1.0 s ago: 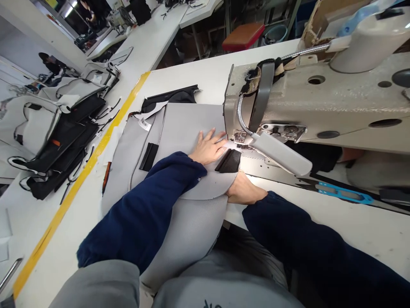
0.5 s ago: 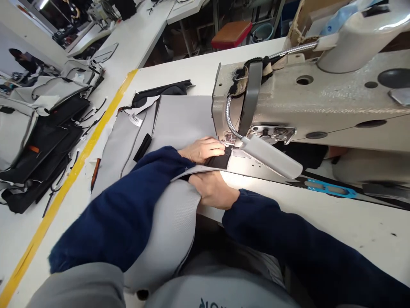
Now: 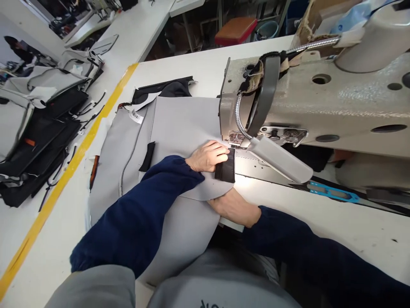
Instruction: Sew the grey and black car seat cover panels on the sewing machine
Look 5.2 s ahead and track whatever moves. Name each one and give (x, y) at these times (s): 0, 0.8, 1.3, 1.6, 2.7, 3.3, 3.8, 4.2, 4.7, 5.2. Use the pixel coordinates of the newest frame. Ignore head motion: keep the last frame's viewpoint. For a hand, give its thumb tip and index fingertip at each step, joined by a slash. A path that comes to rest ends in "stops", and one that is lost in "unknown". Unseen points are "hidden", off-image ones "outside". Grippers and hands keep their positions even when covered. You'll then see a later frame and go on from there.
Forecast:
grey and black car seat cover: (168, 147) (168, 156) (167, 154) (169, 145) (171, 178) (170, 190) (137, 222) (167, 161) (170, 135) (170, 139)
left hand: (220, 160)/(224, 161) (204, 178)/(228, 171) (205, 165)/(222, 165) (213, 156)/(225, 154) (168, 183)/(163, 163) (162, 192)/(153, 178) (135, 178)/(152, 185) (185, 196)/(184, 189) (196, 174)/(204, 165) (194, 154)/(198, 152)
right hand: (213, 192)/(197, 192) (212, 185)/(204, 177) (221, 188)/(215, 179) (222, 174)/(216, 167) (226, 177)/(228, 175) (221, 252)/(232, 210) unknown

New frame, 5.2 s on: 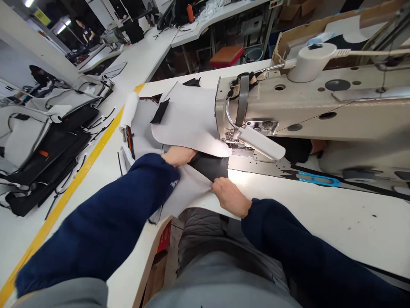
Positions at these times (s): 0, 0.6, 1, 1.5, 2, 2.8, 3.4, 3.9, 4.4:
left hand: (197, 154)/(201, 153) (211, 145)/(209, 149) (219, 154)/(219, 155) (218, 156)/(220, 156) (222, 158)/(222, 157) (206, 149)/(210, 152) (222, 160)/(220, 162) (226, 160)/(225, 162) (222, 164)/(221, 165)
right hand: (214, 190)/(214, 195) (227, 186)/(217, 177) (225, 179)/(216, 164) (231, 180)/(227, 175) (232, 175)/(228, 170) (232, 177)/(226, 167) (229, 173)/(227, 168) (224, 172)/(222, 168) (224, 180)/(220, 175)

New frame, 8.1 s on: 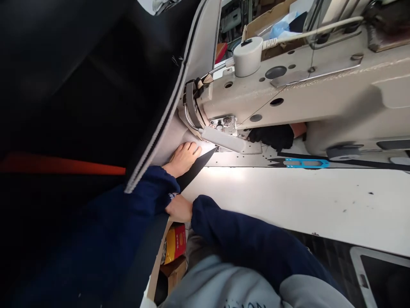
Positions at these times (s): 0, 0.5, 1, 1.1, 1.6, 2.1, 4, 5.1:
grey and black car seat cover: (138, 120) (143, 138) (135, 146) (134, 149) (132, 153) (133, 149) (132, 148) (136, 151)
left hand: (192, 158)/(199, 151) (195, 170)/(200, 169) (202, 176)/(210, 163) (202, 177)/(210, 166) (209, 179)/(214, 176) (212, 166)/(215, 164) unknown

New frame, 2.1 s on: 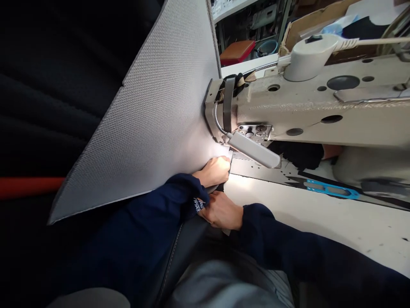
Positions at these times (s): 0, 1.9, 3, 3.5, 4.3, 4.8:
right hand: (203, 212)/(205, 215) (221, 187)/(222, 192) (233, 172)/(233, 181) (234, 176)/(228, 176) (235, 197)/(219, 188) (227, 187)/(216, 182)

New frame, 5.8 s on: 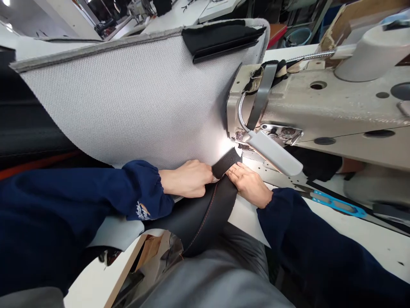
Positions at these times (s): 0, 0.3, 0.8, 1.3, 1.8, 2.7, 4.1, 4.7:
grey and black car seat cover: (141, 128) (141, 129) (141, 131) (145, 136) (146, 109) (156, 145) (156, 148) (161, 136)
left hand: (200, 183)/(209, 185) (201, 181)/(208, 182) (204, 183)/(209, 184) (205, 181)/(210, 182) (194, 159)/(204, 163) (235, 167)/(238, 153) (225, 191)/(230, 171) (227, 169)/(231, 164)
right hand: (233, 177)/(223, 172) (237, 194)/(221, 178) (239, 204)/(221, 188) (240, 204)/(220, 186) (222, 191)/(209, 178) (223, 210)/(209, 190) (215, 216)/(207, 209) (214, 199)/(208, 192)

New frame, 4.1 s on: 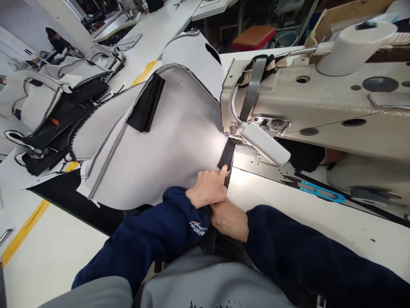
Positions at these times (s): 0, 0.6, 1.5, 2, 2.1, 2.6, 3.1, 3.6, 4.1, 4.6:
grey and black car seat cover: (151, 145) (155, 133) (163, 119) (167, 121) (168, 121) (169, 117) (171, 111) (174, 107) (175, 102) (175, 102)
left hand: (220, 186)/(224, 166) (221, 164)/(225, 160) (220, 161)/(228, 158) (204, 184)/(219, 177) (203, 182)/(218, 180) (208, 185)/(219, 181) (208, 167)/(220, 171) (216, 155)/(224, 160) (222, 148)/(225, 149) (224, 144)/(227, 147)
right hand: (210, 210)/(202, 205) (209, 194)/(203, 188) (215, 192)/(214, 187) (201, 205)/(202, 189) (195, 207)/(200, 189) (190, 205)/(197, 187) (193, 188)/(202, 172) (200, 171)/(208, 160) (206, 157)/(212, 149) (208, 157)/(212, 148)

